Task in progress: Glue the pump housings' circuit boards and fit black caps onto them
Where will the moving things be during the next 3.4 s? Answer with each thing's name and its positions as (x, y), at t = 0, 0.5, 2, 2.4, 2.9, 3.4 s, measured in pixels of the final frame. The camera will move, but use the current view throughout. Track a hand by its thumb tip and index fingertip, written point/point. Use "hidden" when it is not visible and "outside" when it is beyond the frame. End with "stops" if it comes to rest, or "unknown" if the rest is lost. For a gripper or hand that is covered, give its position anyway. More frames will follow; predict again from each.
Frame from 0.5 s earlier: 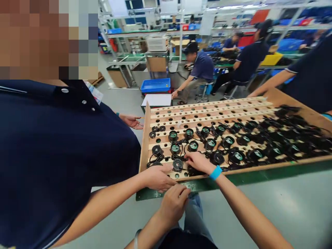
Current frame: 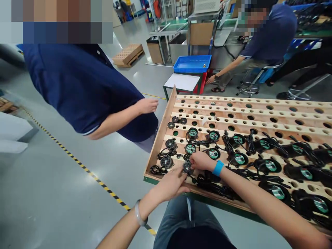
left hand: (188, 191)/(186, 174) (181, 175)/(186, 170) (170, 142)/(171, 141) (167, 145)/(170, 143) (167, 145)/(172, 143) (167, 145)/(173, 144)
right hand: (192, 168)/(193, 166) (192, 166)/(192, 165) (172, 143)/(171, 142) (171, 146)/(172, 142) (166, 150)/(169, 142) (166, 148)/(168, 142)

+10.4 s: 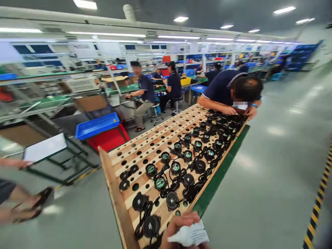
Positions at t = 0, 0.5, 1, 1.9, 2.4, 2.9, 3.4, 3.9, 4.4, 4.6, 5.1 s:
white glue tube: (190, 235) (196, 170) (170, 167) (179, 167) (190, 172) (201, 177) (209, 176) (207, 170) (173, 181) (173, 180) (166, 178)
perforated wooden tray of pumps: (174, 158) (174, 158) (174, 158) (174, 158) (192, 150) (192, 149) (193, 150) (186, 153) (164, 155) (161, 154) (151, 148)
green-topped metal cart: (220, 176) (220, 176) (220, 176) (220, 176) (101, 180) (101, 195) (202, 212) (190, 213) (110, 203) (113, 201) hidden
right hand: (196, 230)/(182, 215) (197, 169)/(193, 167) (163, 173)/(163, 170) (171, 173)/(172, 172) unknown

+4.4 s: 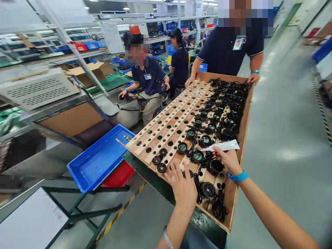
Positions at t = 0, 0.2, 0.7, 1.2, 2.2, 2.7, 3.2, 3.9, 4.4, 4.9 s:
white glue tube: (223, 146) (223, 145) (211, 147) (218, 148) (207, 149) stops
perforated wooden tray of pumps: (200, 128) (199, 127) (187, 125) stops
left hand: (190, 177)/(184, 162) (197, 179)/(196, 163) (190, 154)/(194, 143) (196, 159)/(200, 149) stops
right hand: (212, 146)/(213, 146) (213, 145)/(214, 146) (202, 146)/(204, 151) (205, 148)/(206, 151) (198, 148)/(199, 149) stops

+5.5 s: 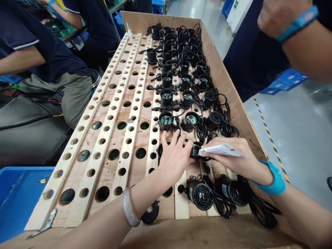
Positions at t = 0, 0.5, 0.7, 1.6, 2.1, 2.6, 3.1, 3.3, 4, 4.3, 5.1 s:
white glue tube: (221, 150) (221, 151) (220, 150) (221, 153) (222, 148) (217, 150) (225, 135) (219, 138) (235, 125) (261, 108) (194, 136)
left hand: (192, 157)/(192, 143) (192, 155)/(192, 143) (192, 155)/(192, 143) (191, 155)/(192, 144) (192, 155)/(192, 144) (191, 155)/(192, 143) (192, 157)/(189, 144) (192, 157)/(188, 145) (190, 156)/(188, 145) (192, 160)/(189, 142) (170, 157)/(162, 141)
right hand: (205, 155)/(203, 153) (205, 153)/(201, 151) (205, 152)/(201, 151) (207, 154)/(202, 154) (206, 151)/(202, 150) (202, 151)/(197, 151) (206, 138)/(205, 137) (205, 140)/(202, 140) (213, 129)/(212, 131) (251, 106)/(247, 112) (177, 141)/(173, 138)

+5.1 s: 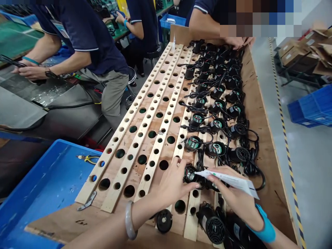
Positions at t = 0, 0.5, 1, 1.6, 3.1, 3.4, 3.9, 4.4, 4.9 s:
white glue tube: (229, 181) (274, 216) (234, 191) (205, 189) (210, 181) (209, 191) (209, 186) (211, 180) (206, 180)
left hand: (197, 184)/(191, 164) (193, 178)/(200, 168) (192, 162)/(189, 168) (190, 161)/(185, 170) stops
right hand: (211, 177)/(208, 174) (246, 200)/(243, 195) (215, 186)/(211, 182) (195, 184)/(190, 180) (199, 179)/(194, 176) (199, 186)/(193, 182) (201, 182)/(194, 179) (199, 177)/(195, 175) (199, 175)/(191, 171)

